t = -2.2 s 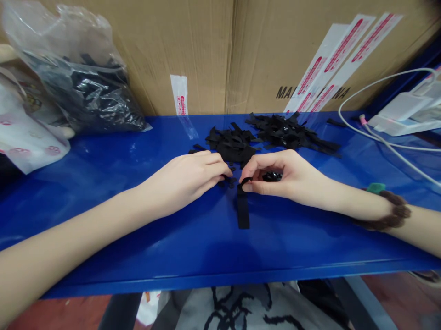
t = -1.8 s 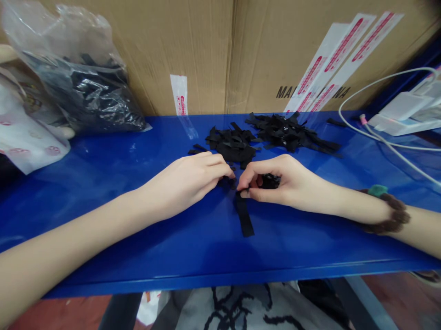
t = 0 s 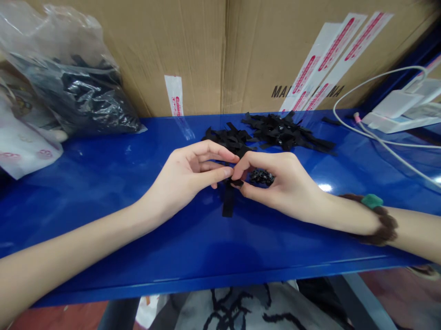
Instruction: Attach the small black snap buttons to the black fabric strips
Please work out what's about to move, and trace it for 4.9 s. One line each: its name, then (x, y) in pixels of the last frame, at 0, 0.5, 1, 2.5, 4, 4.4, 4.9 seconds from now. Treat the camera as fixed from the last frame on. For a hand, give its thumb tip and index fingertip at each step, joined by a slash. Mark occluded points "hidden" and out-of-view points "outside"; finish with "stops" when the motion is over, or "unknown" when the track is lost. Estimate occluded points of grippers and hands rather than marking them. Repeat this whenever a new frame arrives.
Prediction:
black fabric strip: (229, 196) (231, 198) (231, 199) (231, 184) (235, 169) stops
left hand: (234, 172)/(234, 162) (235, 174)/(238, 169) (234, 177)/(235, 176) (235, 179)/(233, 174) (235, 173)/(223, 168) stops
right hand: (243, 185)/(239, 183) (246, 185)/(242, 185) (245, 184)/(241, 185) (239, 182)/(250, 182) (241, 179)/(245, 178) (239, 176)/(238, 170) (242, 171)/(243, 169)

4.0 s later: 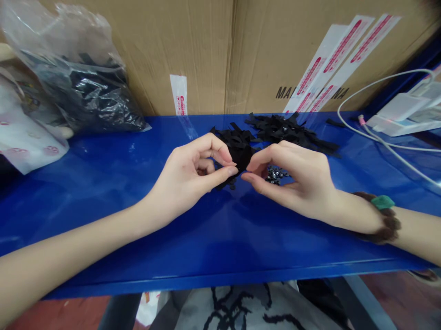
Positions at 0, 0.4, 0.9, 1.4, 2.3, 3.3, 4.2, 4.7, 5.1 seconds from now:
black fabric strip: (240, 169) (239, 169) (239, 168) (233, 184) (281, 134) hidden hidden hidden hidden
left hand: (241, 172)/(229, 167) (240, 170)/(228, 166) (240, 172)/(230, 165) (240, 175)/(233, 169) (230, 184)/(230, 180) (228, 179)/(229, 180) (228, 173)/(231, 159) (230, 172)/(232, 167) (229, 173)/(231, 167)
right hand: (246, 178)/(250, 177) (244, 175)/(243, 169) (247, 170)/(248, 169) (241, 184)/(239, 180) (281, 139)/(286, 138) (256, 180)/(254, 178) (255, 177)/(252, 178) (253, 175)/(250, 177) (252, 178)/(249, 176)

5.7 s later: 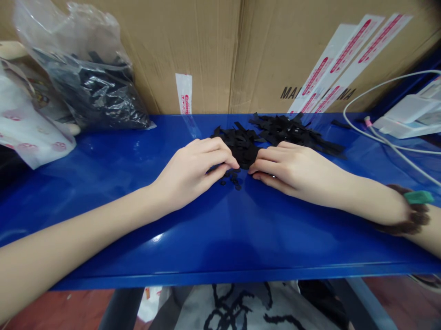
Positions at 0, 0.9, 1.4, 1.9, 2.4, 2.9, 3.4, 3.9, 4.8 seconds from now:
left hand: (229, 164)/(236, 169) (235, 174)/(233, 173) (235, 177)/(235, 177) (235, 178)/(236, 179) (236, 182)/(236, 183) (236, 183)/(237, 185) (228, 163)/(238, 168) (222, 158)/(241, 148) (228, 164)/(235, 162)

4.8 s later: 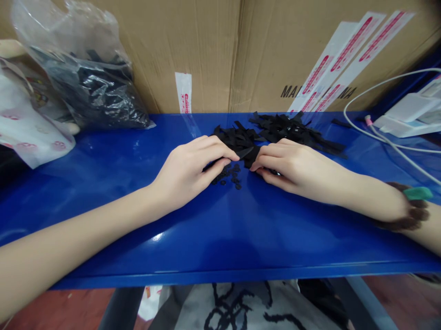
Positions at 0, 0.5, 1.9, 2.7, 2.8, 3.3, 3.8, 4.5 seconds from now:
black fabric strip: (243, 154) (244, 155) (239, 165) (240, 170) (240, 170) (241, 169) (230, 169) (229, 169)
left hand: (228, 163)/(235, 161) (230, 164)/(240, 157) (232, 171)/(240, 166) (232, 168)/(240, 168) (231, 169)/(241, 167) (236, 165)/(242, 165) (244, 174)/(248, 170) (242, 173)/(247, 170)
right hand: (261, 173)/(253, 173) (262, 171)/(254, 171) (258, 176)/(254, 178) (258, 176)/(256, 178) (258, 176)/(256, 179) (259, 171)/(256, 172) (256, 167)/(257, 169) (252, 181)/(252, 178)

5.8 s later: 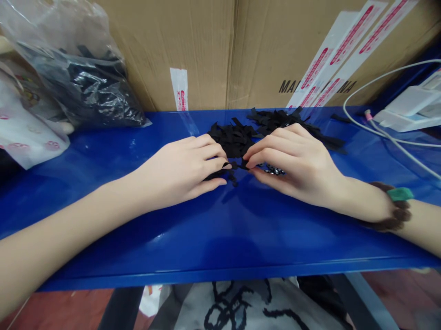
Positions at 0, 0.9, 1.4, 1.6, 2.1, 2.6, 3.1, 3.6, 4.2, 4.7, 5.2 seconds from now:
black fabric strip: (236, 166) (230, 179) (228, 187) (227, 186) (227, 182) (233, 180) (236, 175) (237, 175) (236, 179) stops
left hand: (227, 182)/(227, 169) (223, 166)/(228, 167) (221, 155)/(228, 156) (227, 156)/(231, 156) (233, 170)/(236, 172) (235, 173)/(238, 176) (233, 170)/(241, 174) (232, 171)/(239, 175) (234, 176)/(238, 179) stops
right hand: (253, 169)/(251, 168) (254, 181)/(246, 176) (251, 184)/(242, 179) (251, 184)/(242, 180) (249, 185)/(244, 179) (249, 179)/(247, 175) (250, 176)/(247, 171) stops

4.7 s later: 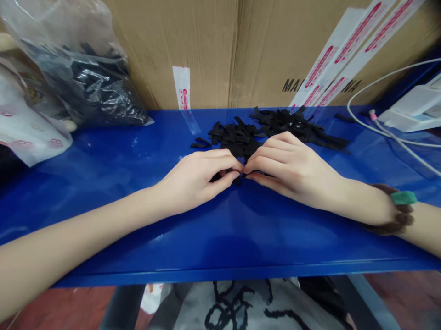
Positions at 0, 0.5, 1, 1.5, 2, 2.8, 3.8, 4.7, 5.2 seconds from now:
right hand: (251, 174)/(250, 174) (251, 174)/(251, 173) (251, 175)/(251, 173) (250, 177)/(249, 176) (251, 177)/(251, 176) (256, 182)/(249, 178) (252, 183)/(248, 180) stops

